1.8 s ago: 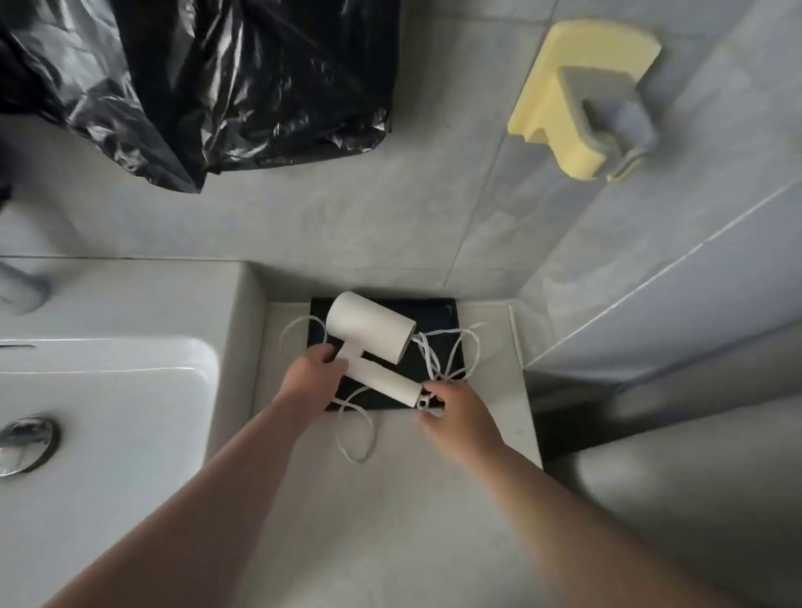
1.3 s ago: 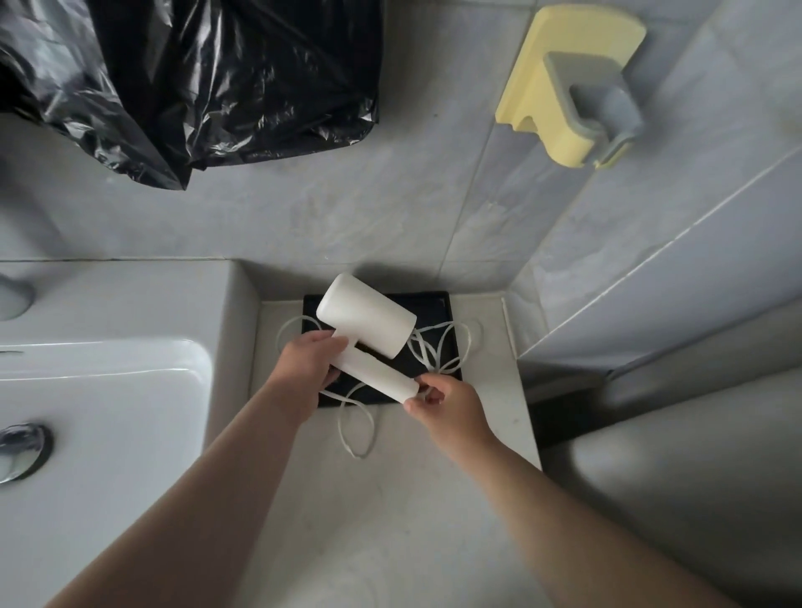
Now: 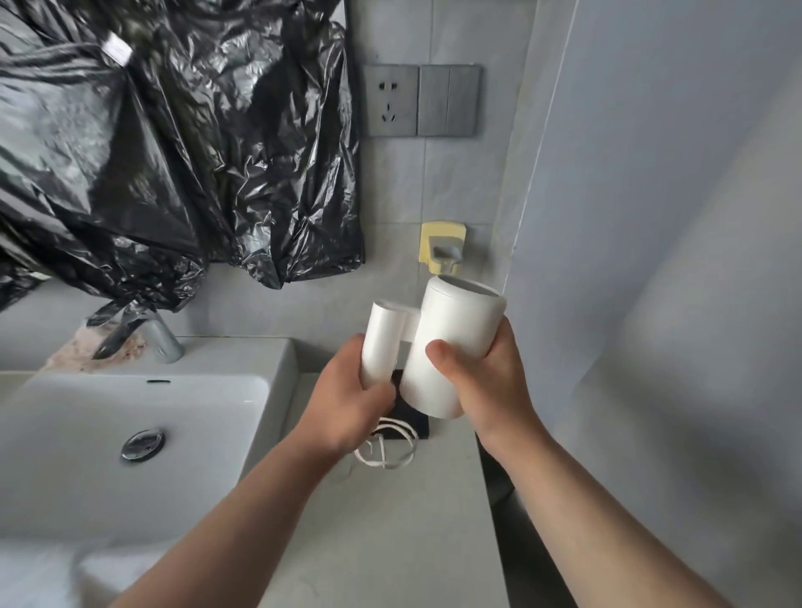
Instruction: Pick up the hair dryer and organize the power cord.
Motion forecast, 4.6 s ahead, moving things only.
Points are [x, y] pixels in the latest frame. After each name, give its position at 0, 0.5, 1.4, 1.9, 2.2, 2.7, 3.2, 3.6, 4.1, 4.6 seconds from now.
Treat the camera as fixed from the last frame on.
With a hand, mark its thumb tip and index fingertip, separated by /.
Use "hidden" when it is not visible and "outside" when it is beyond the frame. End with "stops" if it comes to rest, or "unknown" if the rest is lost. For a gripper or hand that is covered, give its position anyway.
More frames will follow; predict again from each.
white hair dryer with power cord: [439, 341] [455, 345] [404, 332] [393, 266] [357, 289] [236, 236] [242, 244] [250, 270] [320, 377] [309, 335]
left hand: [389, 386]/[386, 373] [405, 367]/[380, 397] [372, 381]/[345, 405] [374, 344]/[381, 358] [316, 258]/[330, 221] [162, 205]/[183, 212] [189, 233]/[211, 238] [209, 281]/[247, 269] [353, 314]/[346, 298] [305, 269]/[305, 263]
right hand: [430, 344]/[452, 313] [467, 329]/[471, 298] [379, 283]/[405, 286] [462, 227]/[443, 225] [380, 227]/[389, 214] [410, 310]/[396, 338] [403, 248]/[403, 274] [431, 219]/[423, 236] [349, 205]/[338, 221] [387, 250]/[402, 262]

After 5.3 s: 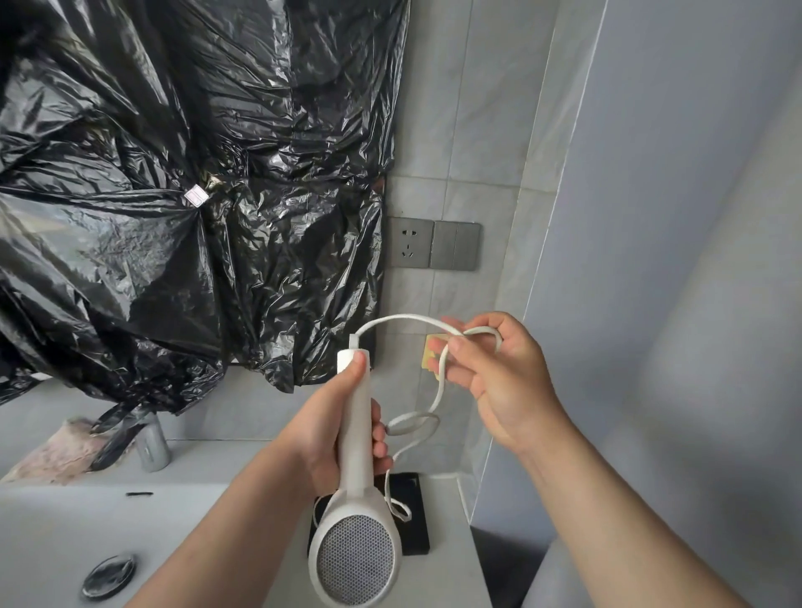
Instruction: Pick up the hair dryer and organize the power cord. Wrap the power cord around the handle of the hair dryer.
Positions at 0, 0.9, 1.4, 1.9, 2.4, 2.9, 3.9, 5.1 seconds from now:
white hair dryer with power cord: [356, 501] [353, 425] [367, 431] [411, 403] [429, 401] [429, 390] [381, 343] [406, 355]
left hand: [367, 354]/[376, 419] [266, 326]/[306, 353] [261, 341]/[308, 361] [318, 346]/[342, 394] [379, 377]/[341, 363] [377, 411]/[385, 360] [365, 359]/[377, 390] unknown
right hand: [447, 345]/[463, 334] [414, 425]/[411, 435] [421, 402]/[375, 446] [458, 398]/[448, 415] [463, 377]/[456, 405] [461, 364]/[457, 388] [425, 363]/[442, 388] [414, 388]/[402, 386]

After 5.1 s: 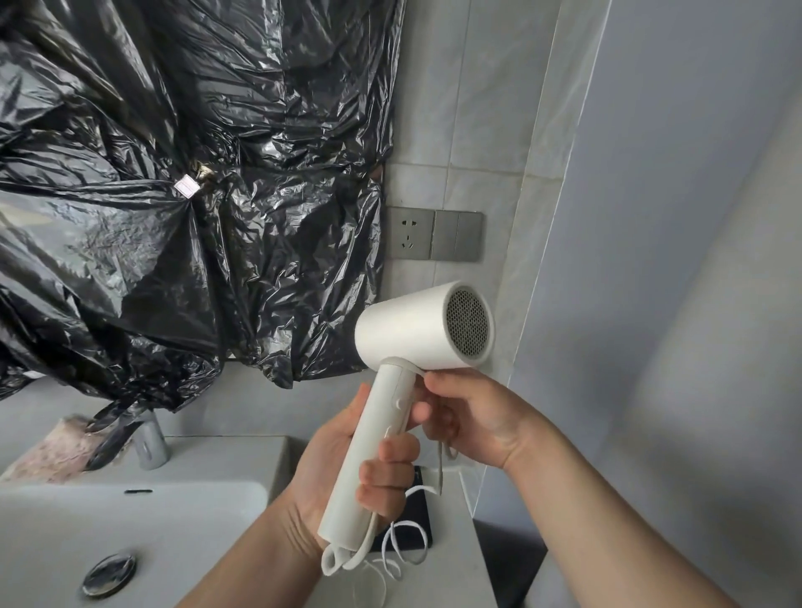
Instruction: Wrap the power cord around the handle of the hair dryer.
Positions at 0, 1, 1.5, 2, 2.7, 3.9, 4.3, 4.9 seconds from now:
white hair dryer with power cord: [407, 351] [417, 350] [386, 348] [385, 353] [405, 360] [474, 364] [485, 358] [477, 352]
right hand: [416, 387]/[404, 383] [407, 389]/[418, 383] [413, 377]/[404, 381] [415, 368]/[422, 381] [424, 371]/[425, 397] [478, 375]/[454, 396] [487, 379]/[470, 400] [497, 363]/[480, 385]

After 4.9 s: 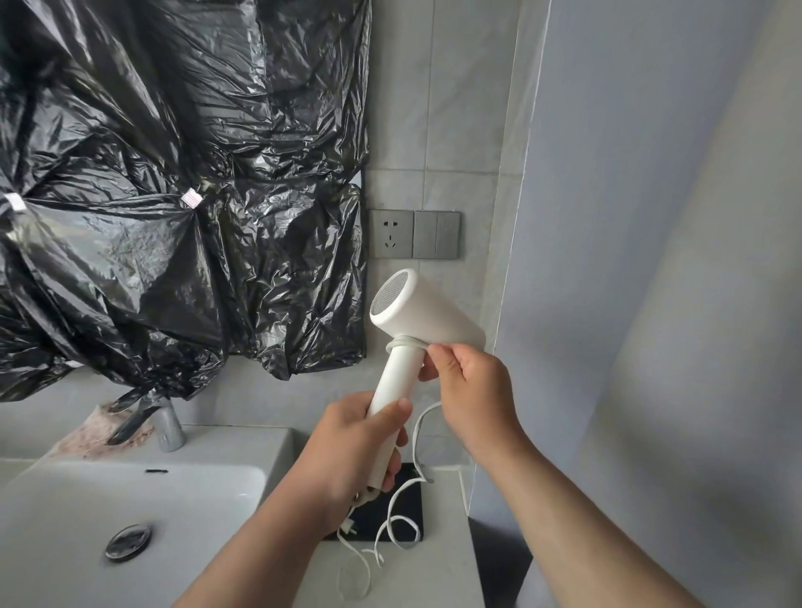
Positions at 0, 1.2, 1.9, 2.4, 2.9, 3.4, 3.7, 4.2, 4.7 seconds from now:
white hair dryer with power cord: [416, 332] [412, 376] [384, 480] outside outside outside outside outside outside
left hand: [406, 398]/[399, 432] [408, 426]/[445, 452] [376, 531]/[409, 547] outside/[335, 566] outside outside outside outside outside
right hand: [437, 343]/[424, 364] [422, 388]/[411, 413] [399, 484]/[369, 497] outside outside outside outside outside outside

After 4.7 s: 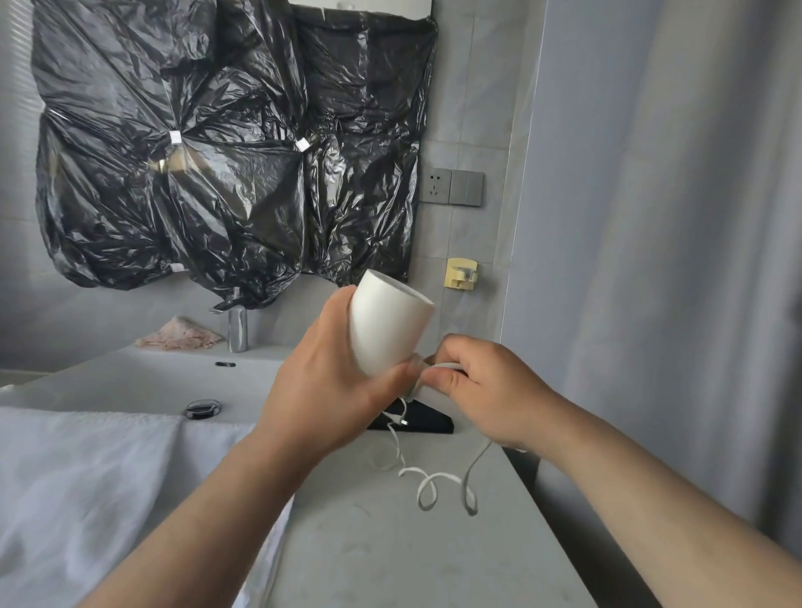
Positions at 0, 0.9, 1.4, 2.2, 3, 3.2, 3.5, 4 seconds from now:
white hair dryer with power cord: [388, 336] [392, 355] [384, 363] [376, 358] [365, 344] [380, 348] [386, 358] [398, 363]
left hand: [426, 374]/[375, 296] [403, 395]/[374, 318] [387, 405]/[381, 329] [393, 365]/[354, 339] [390, 375]/[353, 326] [400, 380]/[367, 328] [406, 386]/[370, 330] [431, 424]/[360, 305]
right hand: [418, 368]/[444, 381] [407, 380]/[436, 390] [412, 388]/[416, 389] [416, 396]/[414, 416] [412, 377]/[419, 392] [413, 370]/[416, 383] [418, 371]/[419, 384] [428, 362]/[425, 377]

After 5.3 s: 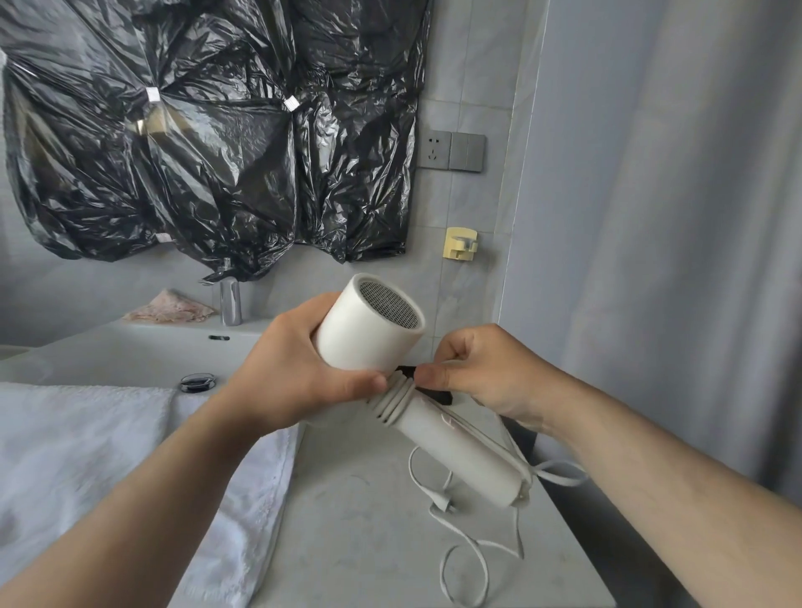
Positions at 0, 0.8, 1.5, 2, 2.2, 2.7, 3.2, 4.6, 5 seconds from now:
white hair dryer with power cord: [382, 351] [366, 347] [343, 329] [369, 339] [371, 340] [389, 350] [382, 348] [360, 310] [344, 300]
left hand: [385, 384]/[377, 320] [369, 329]/[356, 323] [369, 342]/[333, 309] [395, 358]/[361, 317] [398, 355]/[361, 319] [437, 425]/[346, 291] [407, 376]/[370, 329] [373, 306]/[349, 290] [367, 307]/[326, 286]
right hand: [406, 376]/[441, 376] [416, 388]/[416, 393] [410, 372]/[436, 396] [413, 359]/[415, 371] [419, 358]/[417, 368] [425, 349]/[427, 371] [427, 360]/[432, 377] [421, 349]/[423, 358] [395, 393]/[385, 408]

